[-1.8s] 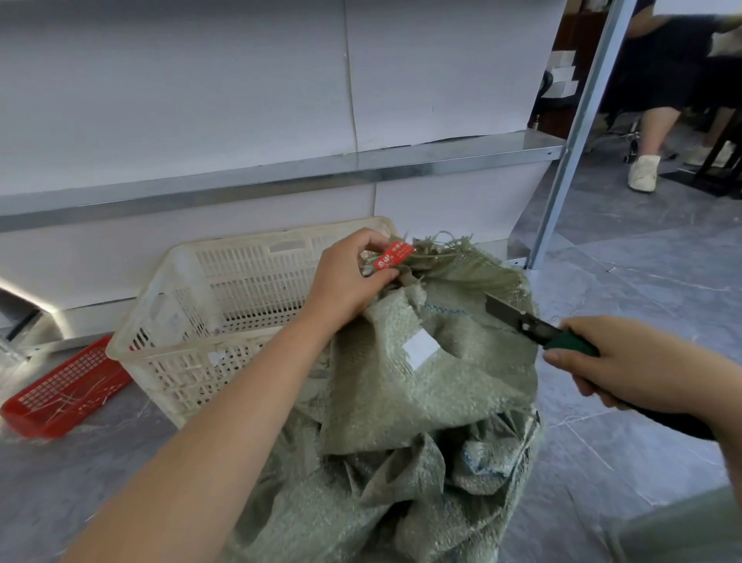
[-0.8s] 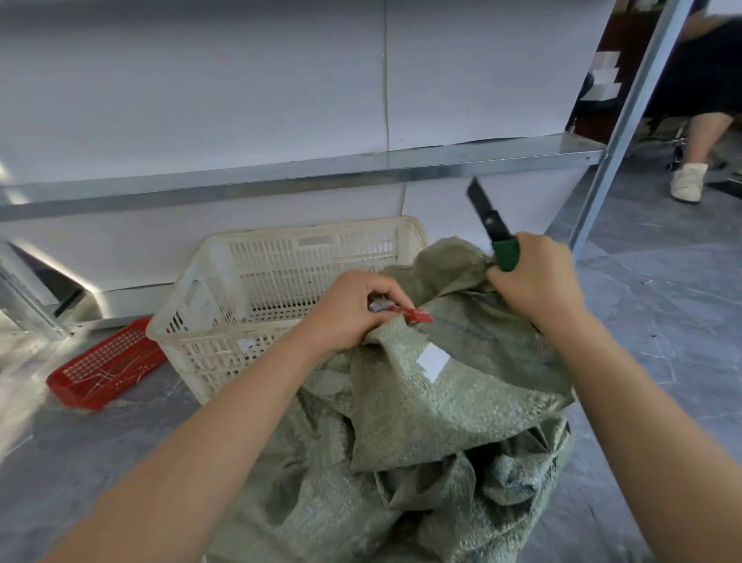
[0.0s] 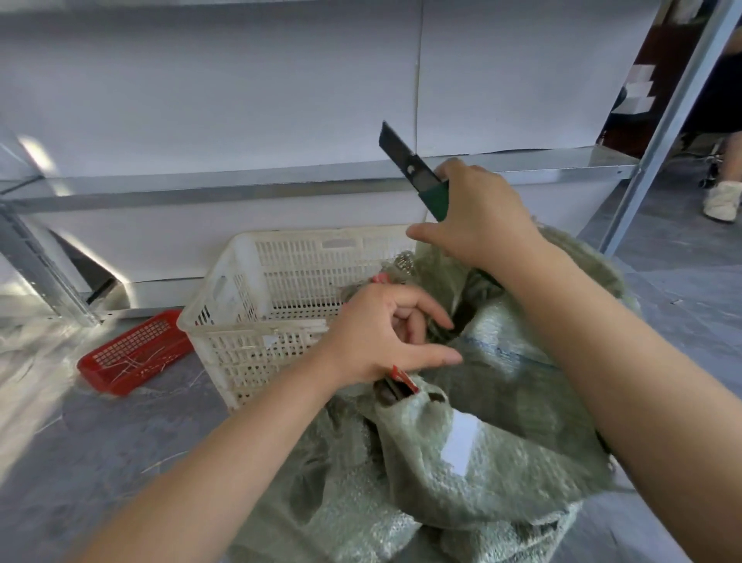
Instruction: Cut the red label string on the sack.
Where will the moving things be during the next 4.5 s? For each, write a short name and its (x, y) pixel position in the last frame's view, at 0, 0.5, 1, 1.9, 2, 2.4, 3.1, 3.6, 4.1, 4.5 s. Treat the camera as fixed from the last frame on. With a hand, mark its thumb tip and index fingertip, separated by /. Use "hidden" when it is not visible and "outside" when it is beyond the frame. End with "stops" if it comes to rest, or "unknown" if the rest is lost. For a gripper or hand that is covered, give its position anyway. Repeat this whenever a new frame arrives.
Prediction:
green-handled utility knife: (437, 200) (481, 252) (553, 214) (547, 281) (551, 285) (643, 249) (634, 254) (634, 246) (615, 243) (614, 258)
green woven sack: (452, 447) (469, 457) (500, 426) (501, 430) (501, 430) (508, 435) (516, 430) (515, 437) stops
red label tag: (380, 280) (380, 280) (472, 225) (472, 266) (476, 272) (497, 271) (497, 259) (496, 258) (489, 253) (502, 268)
left hand: (462, 360)/(457, 331) (484, 340)/(484, 322) (480, 242)/(451, 226) (460, 252)/(459, 256) (467, 264)/(465, 270) (486, 277)/(478, 276) (484, 257)/(479, 258) (475, 253)/(480, 256) (496, 270)/(467, 219) (523, 282)/(494, 222)
right hand: (408, 228)/(434, 181) (461, 278)/(476, 269) (516, 227)/(521, 182) (521, 315)/(504, 294) (525, 313)/(512, 295) (605, 263)/(570, 254) (587, 260)/(578, 245) (587, 267)/(581, 259) (579, 267)/(546, 255) (582, 271)/(546, 263)

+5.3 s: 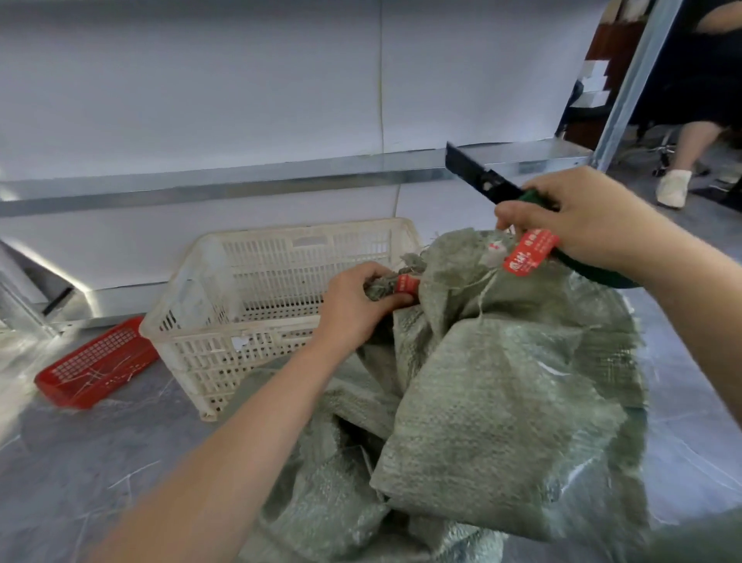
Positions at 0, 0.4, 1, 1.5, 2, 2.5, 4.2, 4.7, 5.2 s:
green-handled utility knife: (536, 207) (435, 218) (455, 269) (468, 280) (499, 299) (501, 275) hidden (549, 267) (533, 260)
green woven sack: (452, 418) (456, 415) (426, 421) (419, 421) (429, 428) (425, 428) (472, 421) (477, 422) (479, 417)
red label tag: (407, 286) (396, 236) (368, 297) (371, 292) (393, 300) (396, 280) (441, 286) (452, 289) (446, 259)
left hand: (411, 294)/(398, 280) (431, 260)/(409, 215) (385, 245)/(408, 261) (387, 263)/(387, 281) (379, 258)/(382, 275) (374, 277)/(379, 272) (422, 290)/(433, 249) (437, 291)/(445, 252) (431, 251)/(437, 215)
right hand: (488, 201)/(499, 228) (403, 265)/(420, 231) (426, 292)/(451, 290) (419, 318)/(453, 299) (455, 300)/(456, 320) (468, 300)/(489, 292) unknown

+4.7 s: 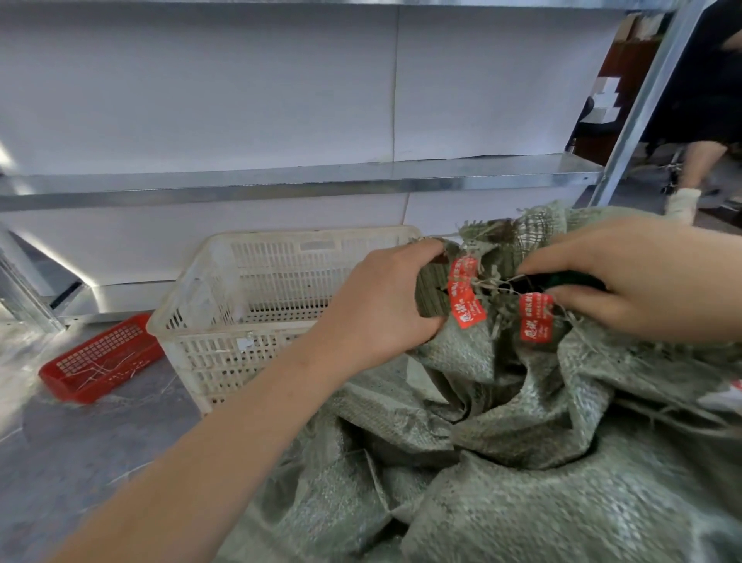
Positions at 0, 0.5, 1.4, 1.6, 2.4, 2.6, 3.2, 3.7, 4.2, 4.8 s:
green-handled utility knife: (565, 282) (552, 273) (561, 285) (565, 286) (511, 320) (508, 324) (534, 266) (563, 269) (575, 334) (598, 453)
green woven sack: (487, 435) (489, 432) (490, 440) (489, 436) (441, 438) (441, 441) (460, 431) (459, 426) (371, 407) (378, 411)
red label tag: (465, 300) (462, 269) (462, 271) (456, 271) (442, 276) (446, 275) (481, 223) (518, 225) (534, 268) (571, 374)
left hand: (450, 301)/(459, 263) (446, 261)/(454, 226) (466, 287)/(479, 263) (464, 280)/(459, 283) (441, 283)/(431, 292) (441, 286)/(431, 299) (415, 309)/(412, 309) (400, 312)/(393, 246) (231, 294)/(228, 292) (596, 467)/(594, 390)
right hand: (532, 279)/(495, 285) (514, 285)/(491, 274) (512, 290)/(476, 282) (530, 285)/(494, 270) (480, 308)/(473, 296) (485, 317)/(474, 299) (510, 272)/(497, 252) (546, 275)/(545, 254) (539, 310)/(540, 312) (564, 435)/(568, 405)

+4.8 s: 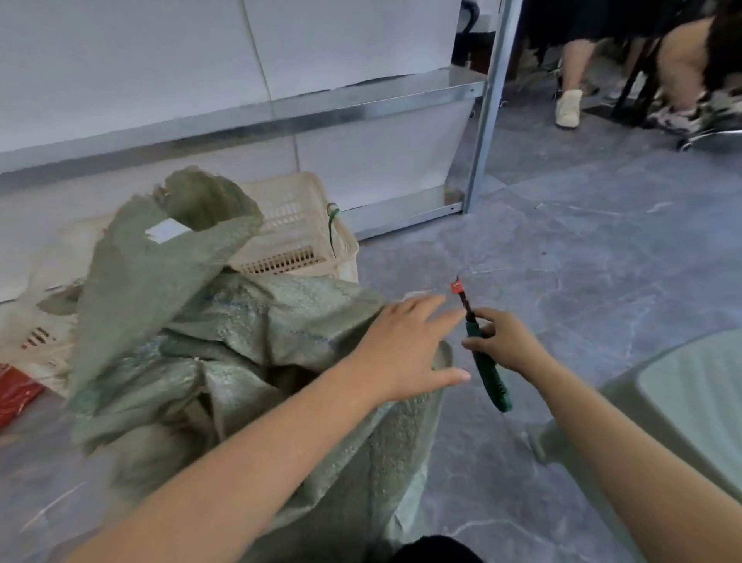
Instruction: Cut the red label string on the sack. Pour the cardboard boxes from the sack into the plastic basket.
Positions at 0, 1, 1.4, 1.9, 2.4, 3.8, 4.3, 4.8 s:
green-handled utility knife: (481, 354) (455, 475) (455, 475) (455, 475) (455, 475) hidden hidden hidden
green woven sack: (255, 377) (270, 395) (261, 415) (256, 422) (219, 368) outside (148, 78) (210, 173)
red label tag: (457, 287) (470, 437) (470, 437) (470, 437) (470, 437) hidden hidden hidden
left hand: (471, 369)/(467, 298) (480, 369)/(479, 339) (351, 341)/(340, 273) (179, 414)/(168, 299) (117, 253)/(96, 203) outside outside (133, 215)/(126, 198)
right hand: (461, 344)/(464, 316) (470, 413)/(478, 401) (340, 346)/(345, 272) (251, 384)/(230, 289) (231, 234)/(232, 236) outside (88, 32)/(157, 45) (172, 212)/(190, 181)

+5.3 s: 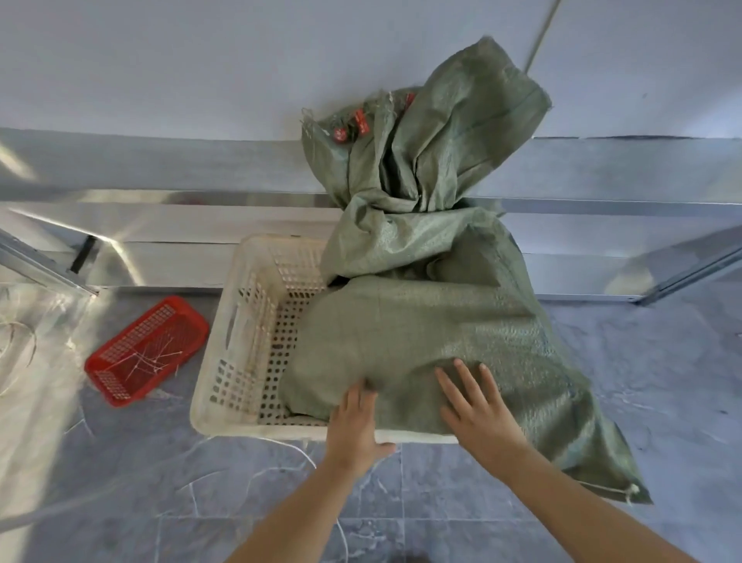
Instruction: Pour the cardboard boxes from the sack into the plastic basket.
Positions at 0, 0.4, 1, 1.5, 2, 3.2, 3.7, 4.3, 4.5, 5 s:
green woven sack: (435, 319) (450, 318) (454, 223) (370, 287) (401, 314) (393, 331) (270, 479) hidden hidden hidden
left hand: (398, 438)/(374, 380) (398, 438)/(368, 379) (292, 340)/(260, 290) (295, 366)/(270, 307) (344, 374)/(336, 318) (186, 355)/(214, 332) outside unknown
right hand: (481, 445)/(462, 412) (458, 401)/(447, 395) (484, 147)/(500, 188) (487, 202)/(482, 211) (439, 284)/(463, 236) (588, 296)/(578, 298) outside unknown

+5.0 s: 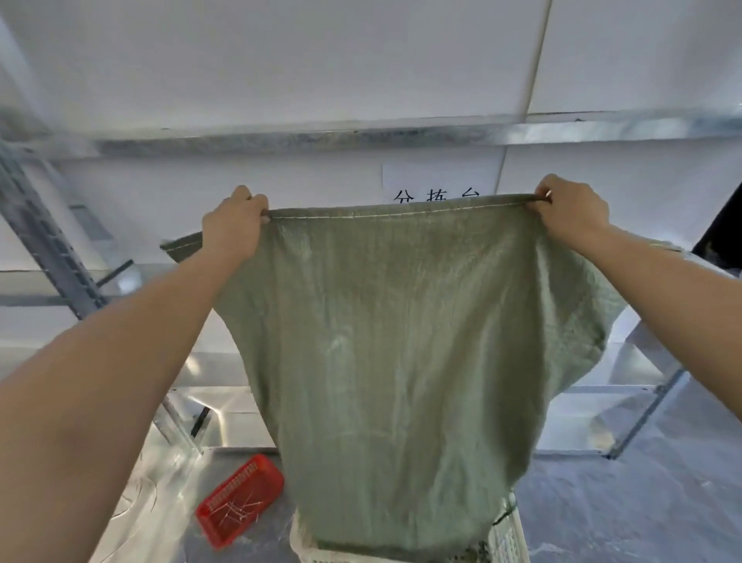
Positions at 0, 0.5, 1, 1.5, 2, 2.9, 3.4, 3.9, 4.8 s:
green woven sack: (406, 366) (407, 348) (409, 326) (401, 338) (372, 353) (419, 438) outside outside (247, 552)
left hand: (263, 206)/(257, 208) (263, 200)/(260, 204) (247, 171)/(244, 175) (211, 145)/(207, 149) (185, 133)/(180, 135) (355, 123)/(361, 116) (525, 252)/(515, 174) (264, 193)/(363, 142) outside/(12, 51)
right hand: (535, 196)/(538, 194) (530, 186)/(532, 185) (531, 157)/(534, 159) (530, 137)/(554, 146) (564, 146)/(563, 159) (513, 80)/(495, 72) (592, 131)/(542, 134) (702, 168)/(634, 114) unknown

